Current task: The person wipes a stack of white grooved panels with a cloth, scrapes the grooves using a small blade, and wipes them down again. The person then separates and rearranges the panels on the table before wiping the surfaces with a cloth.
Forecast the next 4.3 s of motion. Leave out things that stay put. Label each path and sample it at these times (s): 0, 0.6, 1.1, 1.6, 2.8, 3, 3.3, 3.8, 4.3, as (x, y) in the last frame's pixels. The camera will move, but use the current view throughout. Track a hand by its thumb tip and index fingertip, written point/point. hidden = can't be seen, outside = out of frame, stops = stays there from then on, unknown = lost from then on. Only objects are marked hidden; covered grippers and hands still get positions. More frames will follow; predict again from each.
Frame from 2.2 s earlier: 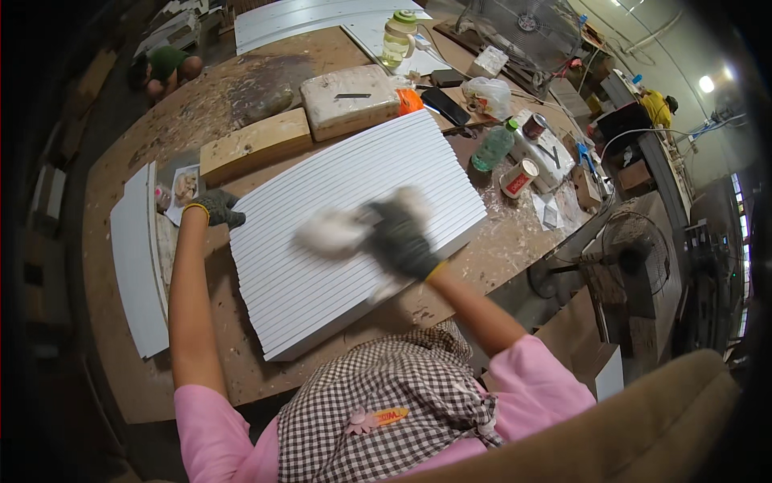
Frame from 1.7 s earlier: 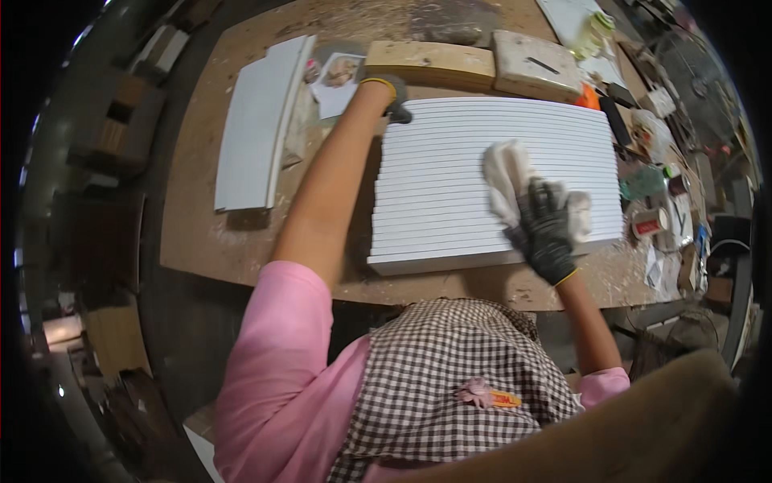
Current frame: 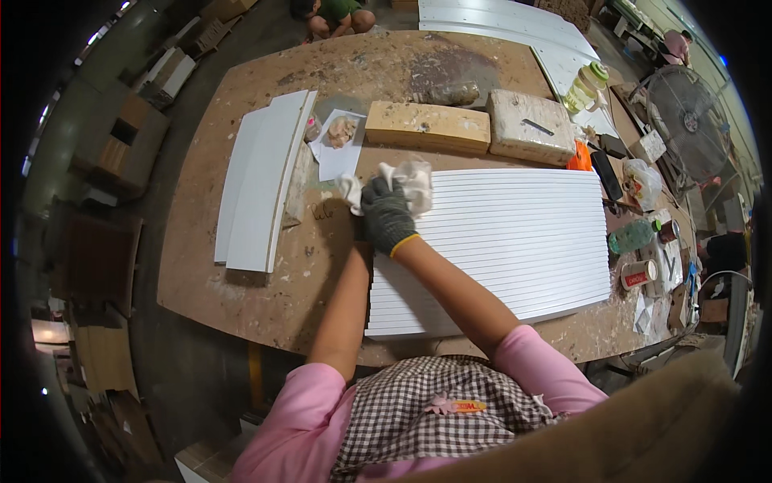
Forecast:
white wiping cloth: (398, 185) (537, 184) (601, 174) (578, 174) hidden hidden (613, 293) stops
left hand: (365, 192)/(367, 178) (369, 189)/(378, 180) (358, 190)/(364, 179) (354, 190)/(359, 179) (348, 197)/(354, 187) (355, 197)/(356, 184) (401, 189)/(396, 171) (415, 178)/(406, 171) (409, 174)/(403, 166)
right hand: (372, 208)/(371, 192) (506, 189)/(507, 178) (576, 180)/(578, 173) (572, 183)/(575, 172) (576, 168)/(569, 164) (579, 173)/(572, 169) (586, 179)/(585, 173) (557, 283)/(569, 268) (561, 280)/(567, 267)

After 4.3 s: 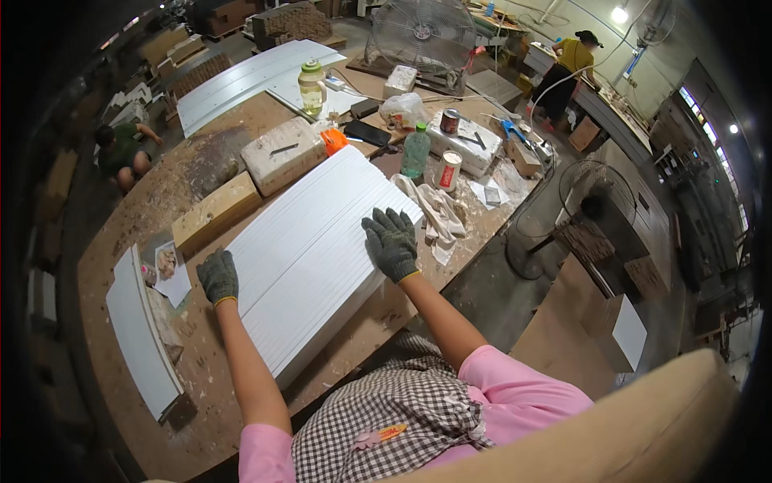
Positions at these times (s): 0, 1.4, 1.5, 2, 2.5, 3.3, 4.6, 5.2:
small dark scraper blade: hidden hidden (496, 126) (367, 180) (364, 181) (359, 185) (362, 182) (364, 180)
right hand: (370, 235)/(368, 223) (495, 138)/(497, 139) (493, 134)/(496, 139) (375, 186)/(374, 178) (373, 186)/(371, 180) stops

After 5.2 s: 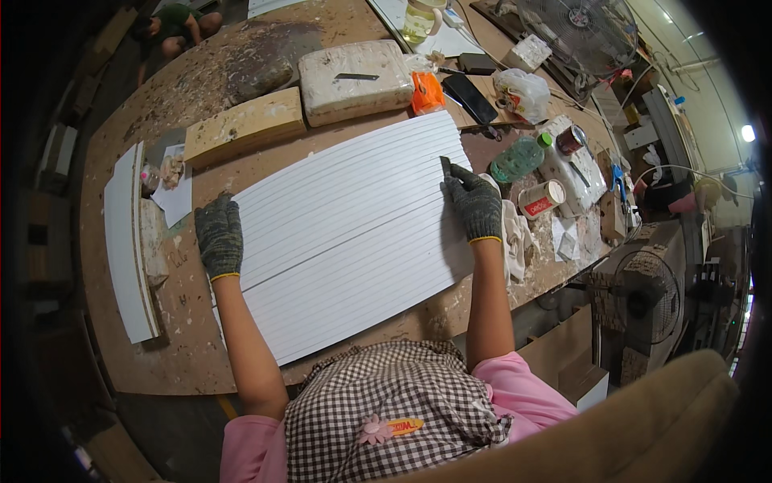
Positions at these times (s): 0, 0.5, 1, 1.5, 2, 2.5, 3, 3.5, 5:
small dark scraper blade: (446, 167) (444, 167) (439, 168) (415, 178) (400, 187) (458, 144) stops
right hand: (447, 184)/(451, 173) (445, 183)/(448, 172) (438, 185)/(440, 173) (419, 194)/(422, 181) (407, 200)/(408, 188) (461, 154)/(465, 147) (462, 156)/(465, 147) (462, 156)/(466, 146) (455, 160)/(457, 148)

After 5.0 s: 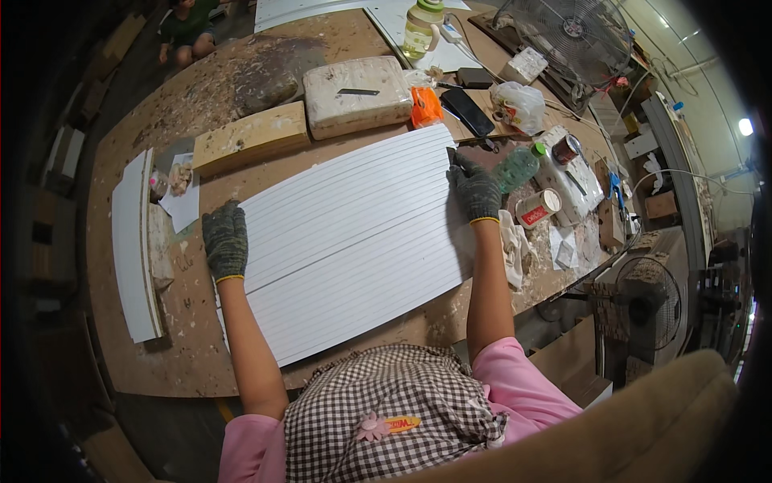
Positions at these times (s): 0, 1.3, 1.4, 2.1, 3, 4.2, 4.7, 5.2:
small dark scraper blade: (451, 157) (471, 236) (469, 237) (331, 239) (318, 230) (269, 256) (265, 255) (285, 249)
right hand: (450, 171)/(453, 159) (474, 255)/(476, 238) (475, 256)/(478, 238) (341, 258)/(344, 235) (329, 246)/(330, 229) (282, 270)/(279, 253) (279, 269)/(274, 250) (287, 269)/(281, 249)

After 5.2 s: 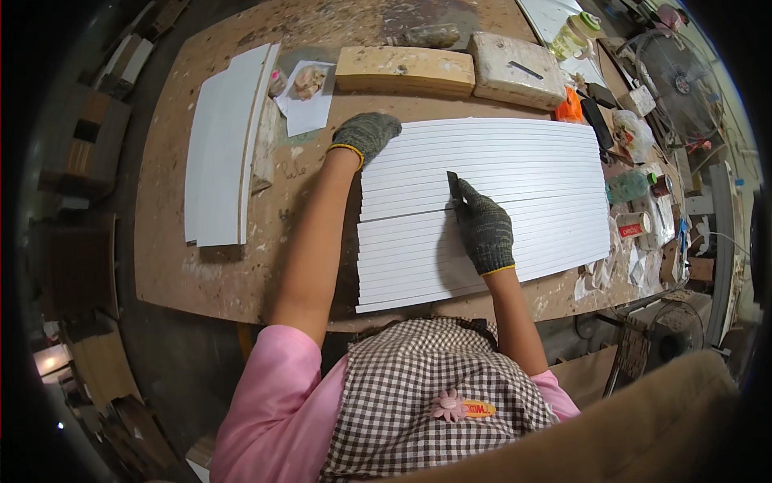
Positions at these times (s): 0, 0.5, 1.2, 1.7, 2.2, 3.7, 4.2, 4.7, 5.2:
small dark scraper blade: (454, 184) (427, 165) (419, 161) (404, 165) (404, 195) (590, 172) (583, 171) stops
left hand: (391, 131)/(390, 127) (389, 130)/(388, 128) (388, 131)/(390, 126) (390, 131)/(395, 125) (395, 132)/(394, 124) (364, 135)/(363, 125) stops
right hand: (450, 204)/(447, 182) (438, 178)/(433, 158) (431, 175)/(426, 159) (413, 180)/(407, 163) (421, 212)/(412, 190) (584, 183)/(587, 172) stops

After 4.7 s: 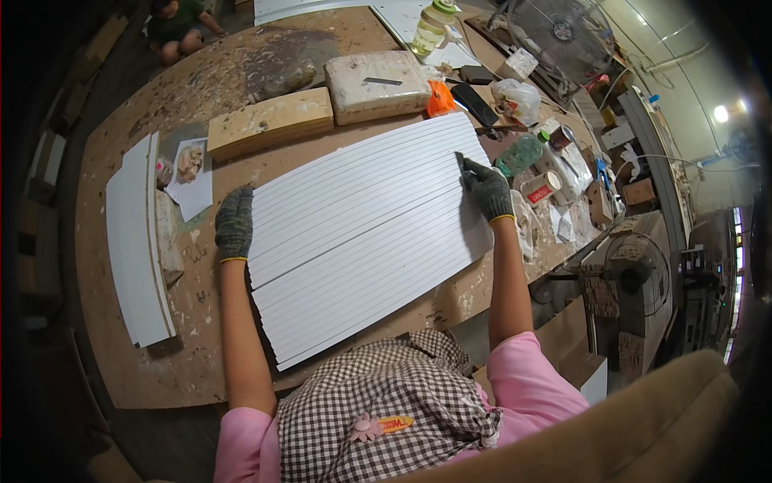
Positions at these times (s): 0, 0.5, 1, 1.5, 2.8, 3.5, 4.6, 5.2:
small dark scraper blade: (461, 162) (463, 160) (467, 157) (444, 166) (406, 181) (423, 180) (456, 169) (462, 165)
right hand: (466, 174)/(467, 163) (473, 171)/(474, 160) (472, 170)/(472, 160) (452, 179)/(453, 168) (422, 195)/(420, 182) (427, 199)/(427, 185) (463, 180)/(463, 171) (469, 179)/(468, 167)

